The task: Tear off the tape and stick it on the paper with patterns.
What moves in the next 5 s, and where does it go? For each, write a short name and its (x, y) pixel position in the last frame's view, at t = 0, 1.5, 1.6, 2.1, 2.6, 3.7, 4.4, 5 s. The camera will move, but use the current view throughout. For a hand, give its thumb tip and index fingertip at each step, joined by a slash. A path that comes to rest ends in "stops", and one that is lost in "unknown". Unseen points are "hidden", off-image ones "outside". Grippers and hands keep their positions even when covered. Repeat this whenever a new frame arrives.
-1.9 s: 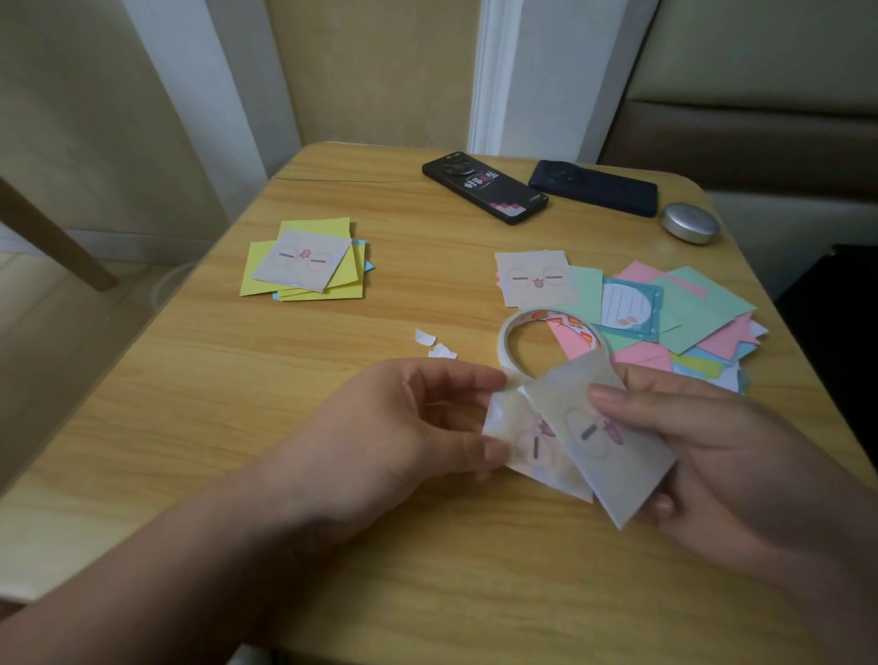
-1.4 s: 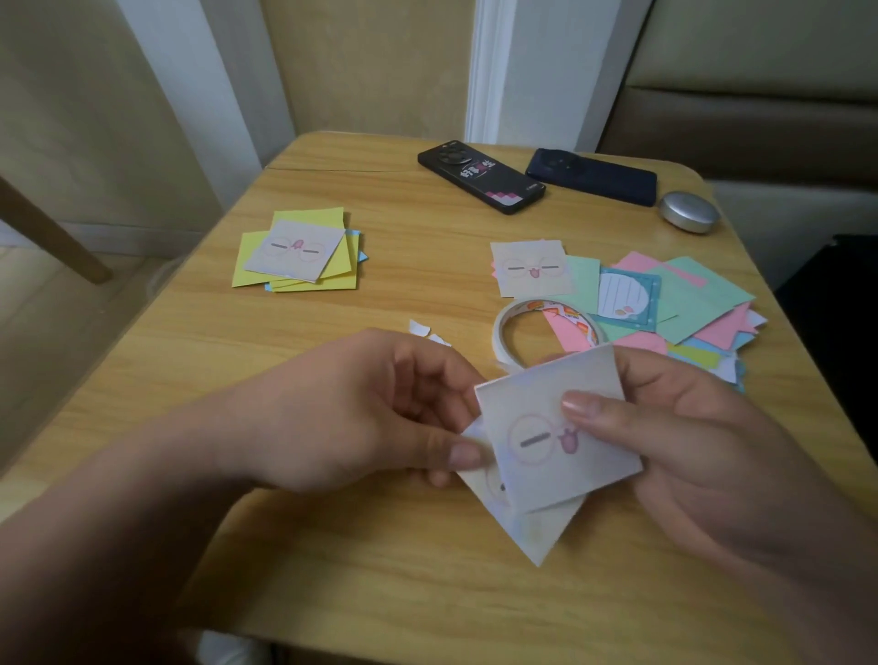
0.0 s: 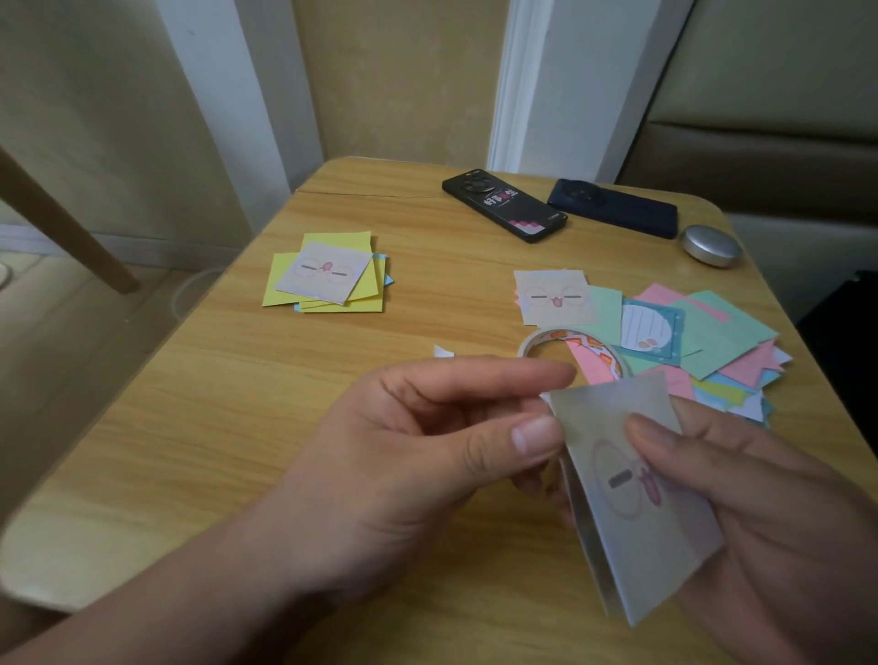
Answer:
white square paper with cartoon face: (635, 487) (627, 418) (619, 408) (633, 420) (650, 453) (653, 479) (614, 483) (587, 550)
white square paper with cartoon face: (587, 535) (634, 466) (641, 457) hidden hidden hidden hidden hidden
left hand: (557, 441)/(572, 376) (502, 442)/(541, 436) (538, 448)/(544, 429) (556, 450)/(538, 499) (598, 450)/(589, 467) (608, 507)/(558, 477) (621, 492)/(583, 498) (595, 443)/(539, 502)
right hand: (669, 468)/(547, 414) (697, 370)/(571, 431) (727, 349)/(573, 430) (650, 424)/(625, 408) (700, 496)/(603, 393) (635, 448)/(601, 413) (628, 434)/(633, 459) (580, 496)/(615, 431)

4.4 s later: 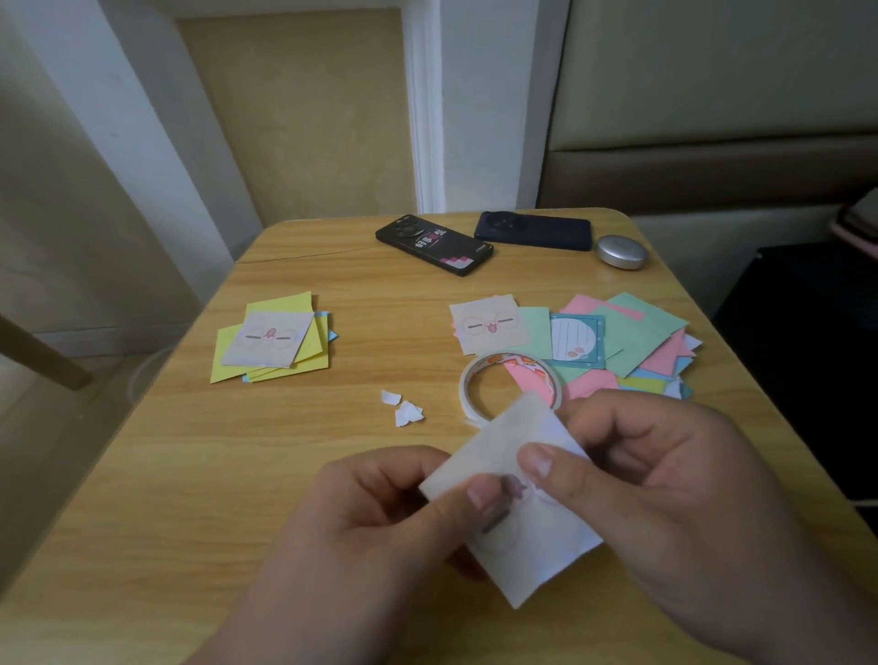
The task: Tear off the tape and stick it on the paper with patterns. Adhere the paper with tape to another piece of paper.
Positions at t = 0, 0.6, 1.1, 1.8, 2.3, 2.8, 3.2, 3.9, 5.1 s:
white square paper with cartoon face: (519, 496) (509, 563) (507, 522) (513, 536) (487, 318) (453, 318) (470, 329) (315, 404) (246, 357)
left hand: (515, 505)/(505, 514) (491, 465)/(473, 526) (493, 479)/(472, 499) (495, 459)/(448, 517) (481, 272)/(420, 443) (430, 293)/(433, 371) (438, 328)/(465, 322) (197, 330)/(227, 404) (436, 404)/(396, 458)
right hand: (514, 452)/(540, 470) (497, 514)/(524, 447) (526, 431)/(534, 485) (498, 502)/(518, 556) (494, 293)/(628, 544) (490, 342)/(566, 423) (524, 313)/(482, 323) (357, 404)/(357, 400) (591, 388)/(583, 355)

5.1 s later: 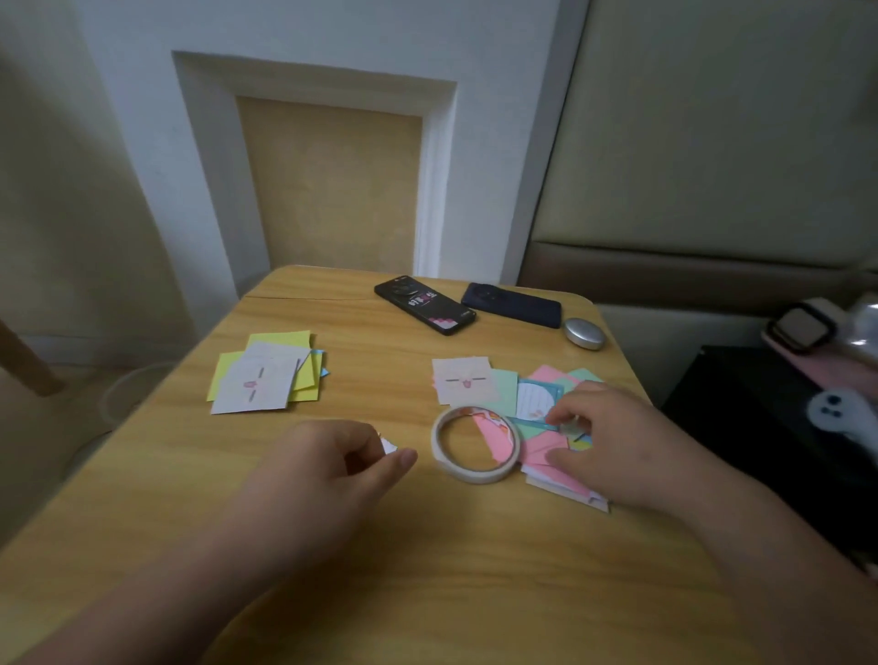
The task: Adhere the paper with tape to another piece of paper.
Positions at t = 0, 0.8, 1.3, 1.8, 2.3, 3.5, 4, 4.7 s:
roll of white double-sided tape: (476, 443) (433, 442) (437, 533) (460, 522) (449, 541) (463, 462) stops
small piece of tape with white backing: hidden hidden hidden hidden hidden (394, 453) (435, 460) (450, 494)
left hand: (414, 439)/(373, 481) (419, 444)/(420, 396) (445, 492)/(427, 469) (473, 500)/(451, 464) (479, 490)/(450, 470) (408, 479)/(408, 462) (399, 528)/(458, 463) (450, 507)/(437, 512)
right hand: (544, 444)/(541, 416) (427, 462)/(429, 470) (385, 545)/(419, 473) (427, 534)/(409, 487) (392, 492)/(397, 500) (421, 510)/(425, 479) (438, 472)/(442, 477) (472, 510)/(444, 493)

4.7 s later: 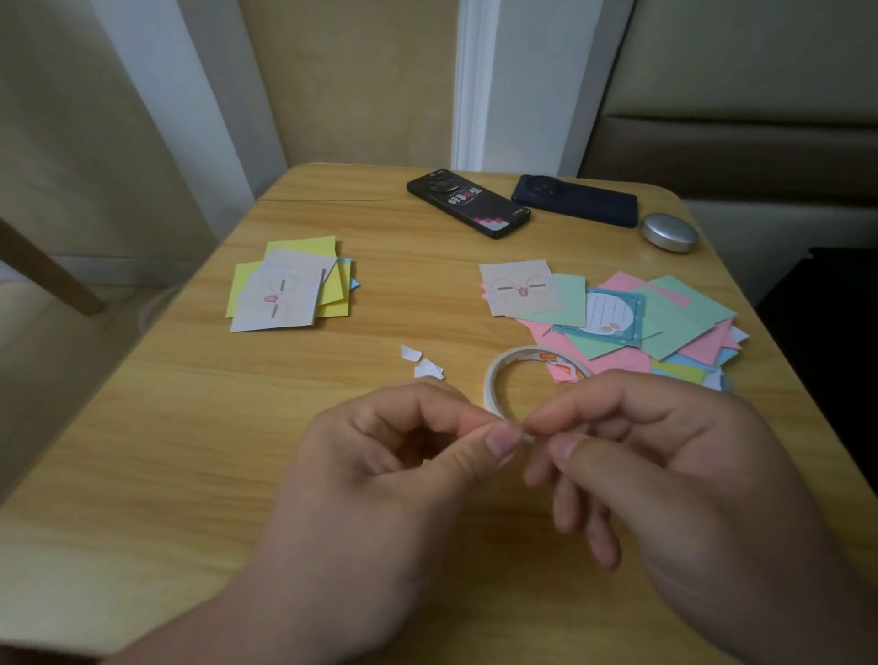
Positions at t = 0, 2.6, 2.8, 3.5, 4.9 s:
small piece of tape with white backing: (527, 436) (569, 423) (557, 438) (550, 437) (428, 393)
left hand: (529, 453)/(508, 457) (504, 396)/(578, 412) (529, 472)/(559, 424) (495, 464)/(506, 412) (360, 289)/(410, 334)
right hand: (556, 456)/(518, 435) (568, 442)/(561, 448) (567, 452)/(556, 463) (583, 456)/(580, 467) (481, 299)/(521, 243)

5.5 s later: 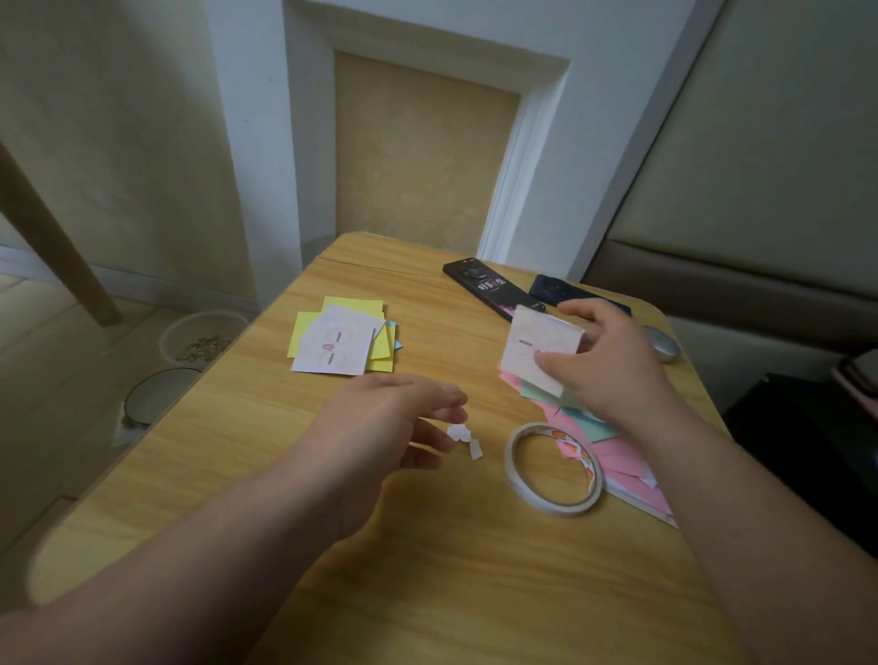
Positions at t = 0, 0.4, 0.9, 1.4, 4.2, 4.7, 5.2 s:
white square paper with cartoon face: (540, 351) (578, 513) (613, 540) (590, 552) (635, 515) (640, 516) (661, 523)
left hand: (455, 390)/(463, 400) (526, 454)/(507, 391) (553, 513)/(554, 438) (549, 501)/(537, 433) (545, 512)/(569, 462) (545, 505)/(567, 473) (565, 498)/(594, 513)
right hand: (535, 358)/(554, 307) (572, 528)/(566, 499) (622, 480)/(597, 490) (608, 495)/(580, 499) (623, 471)/(613, 480) (598, 487)/(606, 506) (621, 520)/(619, 530)

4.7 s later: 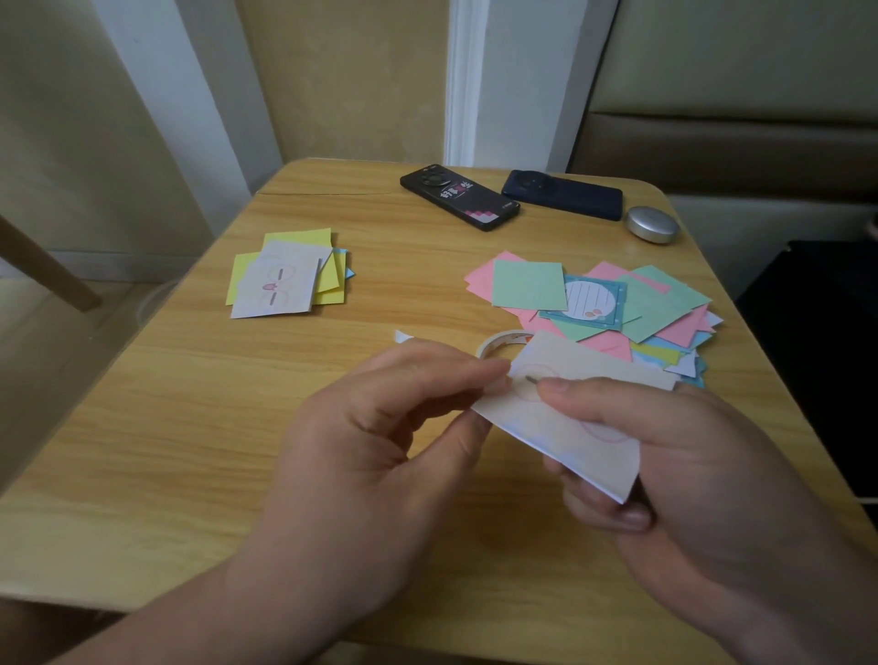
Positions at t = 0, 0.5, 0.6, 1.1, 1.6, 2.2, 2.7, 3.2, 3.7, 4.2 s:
white square paper with cartoon face: (576, 411) (592, 415) (591, 405) (582, 400) (585, 391) (512, 463) (480, 484) stops
roll of white double-sided tape: (505, 346) (505, 346) (505, 346) (505, 346) (505, 346) (505, 346) (505, 346) (517, 376) (466, 371) (527, 485)
left hand: (486, 416)/(506, 375) (494, 404)/(536, 416) (477, 410)/(547, 414) (485, 425)/(532, 265) (466, 431)/(425, 223) (464, 418)/(469, 377) (437, 431)/(433, 422) (434, 342)/(401, 414) (486, 368)/(483, 306) (507, 382)/(517, 304)
right hand: (543, 385)/(545, 406) (560, 419)/(555, 432) (550, 455)/(548, 441) (541, 453)/(529, 451) (505, 464)/(512, 470) (478, 520)/(471, 507) (481, 454)/(540, 467) (497, 405)/(515, 403) (483, 394)/(482, 409) (496, 410)/(494, 323)

